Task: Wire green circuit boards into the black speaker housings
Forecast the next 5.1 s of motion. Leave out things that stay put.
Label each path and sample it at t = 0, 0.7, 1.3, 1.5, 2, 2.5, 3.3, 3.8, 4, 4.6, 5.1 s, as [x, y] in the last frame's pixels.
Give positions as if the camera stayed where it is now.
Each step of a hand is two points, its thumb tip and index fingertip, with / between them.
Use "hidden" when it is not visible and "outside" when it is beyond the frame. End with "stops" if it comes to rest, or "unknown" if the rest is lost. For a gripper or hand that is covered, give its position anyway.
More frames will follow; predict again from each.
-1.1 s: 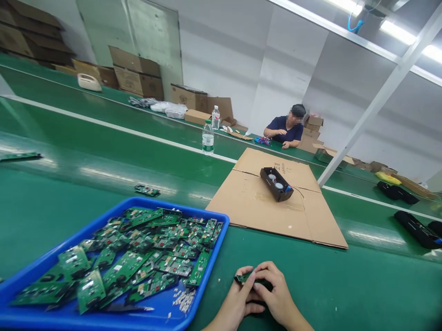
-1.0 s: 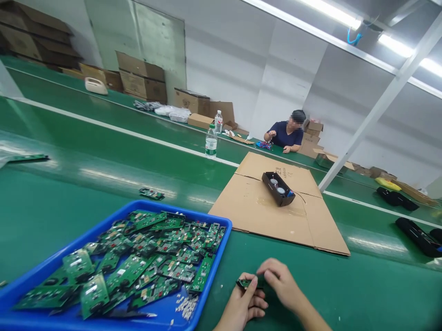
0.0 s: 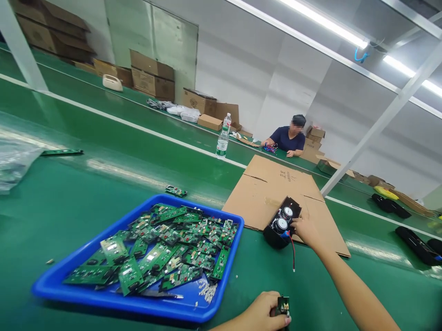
green circuit board: [283, 307] outside [234, 276] [236, 286] [241, 288] [245, 280] [248, 302] [298, 274] [295, 265] stops
black speaker housing: [289, 216] [302, 276] stops
left hand: [288, 324]/[278, 323] outside [236, 275]/[242, 265] [235, 275]/[242, 272] [238, 284]/[247, 271] [239, 288]/[249, 269] [252, 317]/[248, 293] [305, 284]/[300, 273] [301, 270]/[296, 259] [294, 270]/[292, 258] [297, 268]/[298, 264]

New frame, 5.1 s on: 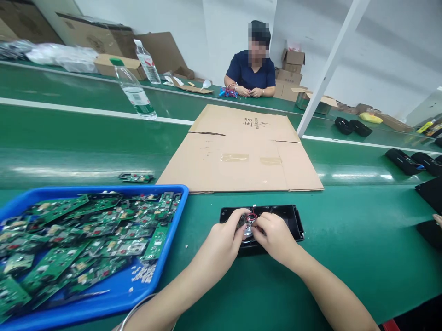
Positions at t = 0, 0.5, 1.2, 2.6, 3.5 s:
green circuit board: [247, 222] [246, 223] [240, 214] [245, 221] [249, 224]
left hand: [246, 223]/[252, 215] [244, 224]/[255, 220] [237, 219]/[242, 213] [246, 224]/[250, 213] [250, 227]/[258, 222]
right hand: [253, 227]/[253, 233] [252, 225]/[249, 218] [261, 216]/[254, 214] [258, 224]/[255, 230] [256, 226]/[252, 226]

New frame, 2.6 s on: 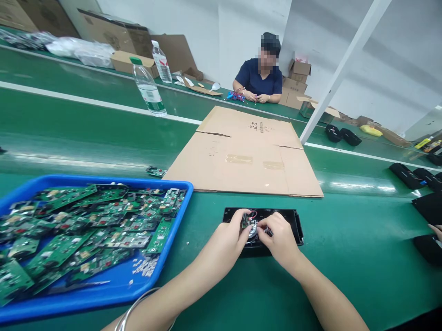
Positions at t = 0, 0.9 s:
left hand: [248, 225]/[252, 214] [253, 228]/[260, 224]

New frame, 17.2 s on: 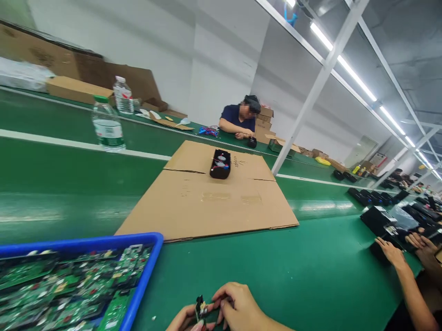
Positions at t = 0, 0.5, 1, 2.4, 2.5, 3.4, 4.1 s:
green circuit board: [202, 310] [210, 308] [219, 305] [123, 273] [128, 275] [171, 279] [181, 284]
black speaker housing: [221, 164] [214, 162] [207, 170] [235, 288] stops
right hand: [223, 305]/[210, 303] [220, 184]/[212, 182] [209, 190]/[211, 189] [166, 294]/[162, 278] [190, 264]/[190, 256] [196, 277]/[193, 297] [198, 280]/[193, 301]

